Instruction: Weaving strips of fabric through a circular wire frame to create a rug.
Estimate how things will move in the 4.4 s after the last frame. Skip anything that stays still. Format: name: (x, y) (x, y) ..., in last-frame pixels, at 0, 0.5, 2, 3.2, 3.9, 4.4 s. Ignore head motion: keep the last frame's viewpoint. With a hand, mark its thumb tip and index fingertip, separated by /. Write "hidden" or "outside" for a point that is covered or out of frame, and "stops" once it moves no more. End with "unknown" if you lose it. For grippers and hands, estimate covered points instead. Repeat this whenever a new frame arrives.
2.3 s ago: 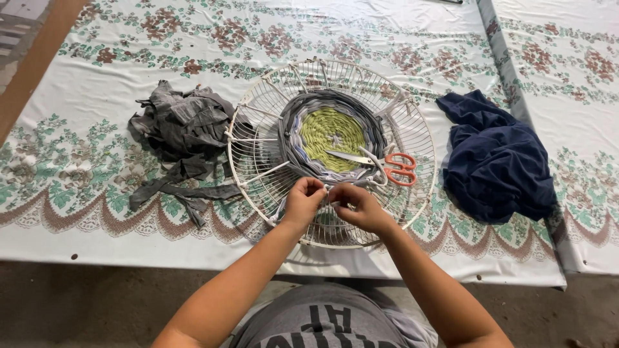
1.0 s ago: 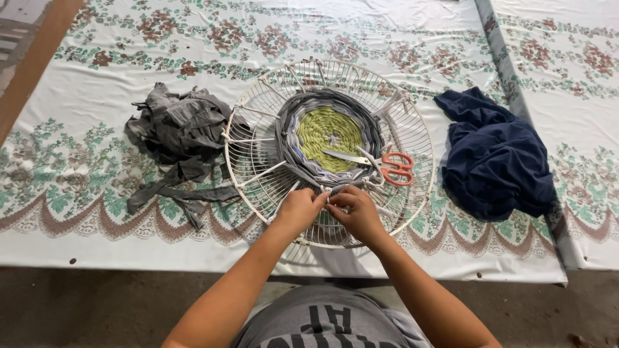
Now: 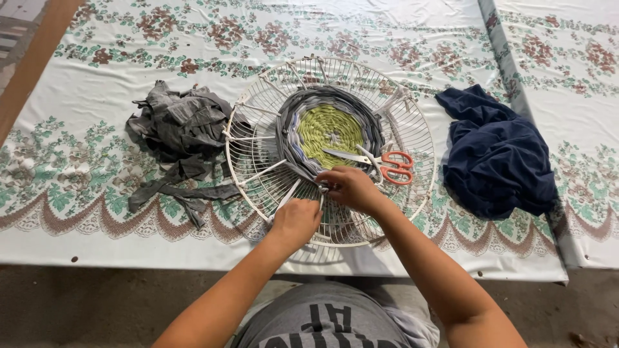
left hand: (319, 213)/(309, 217) (326, 213)/(316, 215) (322, 227)/(307, 234) (277, 222)/(272, 220) (311, 234)/(303, 229) (318, 237)/(311, 235)
right hand: (330, 193)/(317, 182) (326, 200)/(333, 202) (338, 195)/(322, 190) (288, 215)/(287, 216) (314, 224)/(314, 223) (325, 228)/(322, 229)

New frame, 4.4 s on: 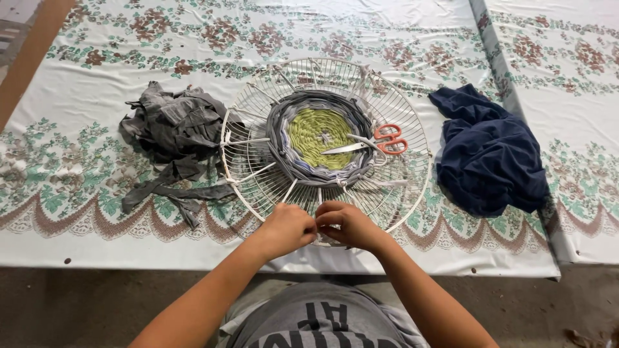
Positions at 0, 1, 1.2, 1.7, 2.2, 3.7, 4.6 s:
left hand: (314, 238)/(308, 236) (316, 239)/(309, 235) (320, 241)/(310, 237) (318, 243)/(315, 239) (310, 242)/(307, 241) (311, 250)/(306, 246) (304, 250)/(303, 242)
right hand: (321, 228)/(318, 229) (323, 231)/(323, 232) (325, 232)/(327, 231) (325, 232)/(325, 232) (326, 240)/(318, 237) (319, 243)/(316, 241) (310, 248)/(303, 246)

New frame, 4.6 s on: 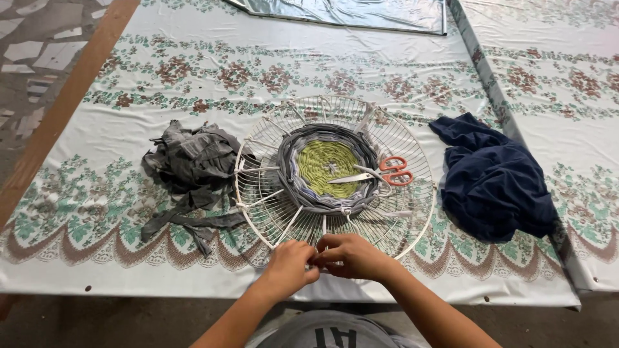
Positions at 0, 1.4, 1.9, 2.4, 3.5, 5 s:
left hand: (315, 271)/(314, 263) (316, 262)/(316, 264) (323, 269)/(322, 263) (320, 264)/(320, 258) (322, 267)/(319, 268) (328, 268)/(324, 267)
right hand: (321, 268)/(314, 265) (328, 267)/(330, 266) (329, 267)/(334, 265) (328, 263)/(323, 256) (334, 266)/(335, 266) (335, 253)/(343, 256)

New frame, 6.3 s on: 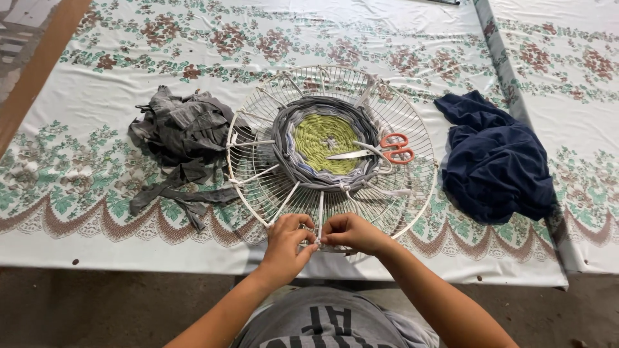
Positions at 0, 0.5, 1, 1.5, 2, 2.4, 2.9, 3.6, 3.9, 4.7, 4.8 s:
left hand: (315, 246)/(313, 247) (317, 247)/(311, 247) (315, 248)/(313, 247) (315, 248)/(313, 246) (312, 249)/(308, 245) (316, 247)/(311, 241) (303, 243)/(300, 240) (303, 251)/(299, 245) (302, 249)/(299, 249) (313, 246)/(310, 242) (313, 243)/(308, 240)
right hand: (325, 242)/(325, 242) (322, 245)/(324, 240) (331, 247)/(329, 245) (334, 251)/(334, 248) (319, 252)/(309, 241) (333, 242)/(334, 243) (321, 238)/(308, 232) (315, 244)/(314, 241) (309, 248)/(313, 246) (325, 243)/(335, 239) (321, 260)/(331, 247)

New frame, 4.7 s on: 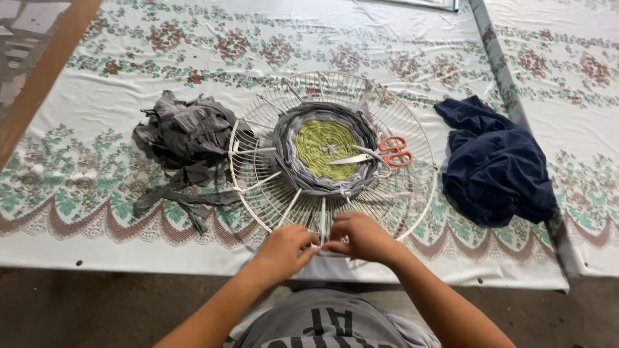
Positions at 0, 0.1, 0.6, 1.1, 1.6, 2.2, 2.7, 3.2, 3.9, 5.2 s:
left hand: (316, 249)/(312, 245) (315, 246)/(311, 244) (337, 248)/(330, 249) (340, 249)/(335, 248) (344, 259)/(344, 255) (343, 256)/(345, 251) (354, 253)/(345, 248) (341, 255)/(337, 252) (332, 256)/(331, 251) (328, 250)/(323, 250)
right hand: (327, 246)/(337, 242) (323, 263)/(333, 251) (340, 262)/(351, 254) (347, 255)/(354, 253) (351, 263)/(353, 259) (352, 259)/(352, 256) (356, 257)/(356, 255) (346, 257)/(350, 257) (343, 258)/(343, 258) (335, 257)/(341, 254)

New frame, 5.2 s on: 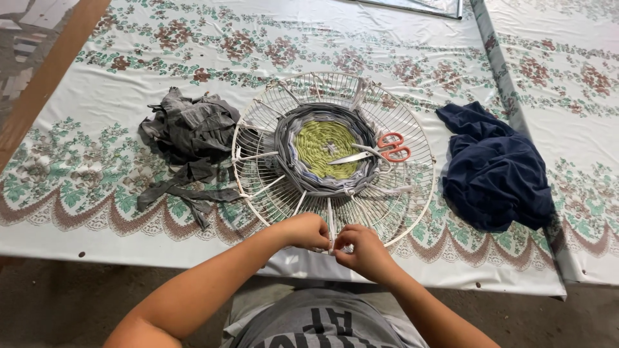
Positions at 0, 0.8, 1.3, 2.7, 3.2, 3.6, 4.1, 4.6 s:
left hand: (326, 249)/(321, 249) (330, 249)/(325, 248) (327, 250)/(326, 249) (344, 258)/(347, 252) (345, 252)/(351, 249) (350, 253)/(347, 248) (352, 256)/(352, 250) (351, 253)/(346, 253)
right hand: (334, 256)/(339, 253) (337, 257)/(340, 255) (337, 257)/(341, 257) (355, 255)/(360, 256) (358, 256)/(359, 253) (357, 257)/(364, 254) stops

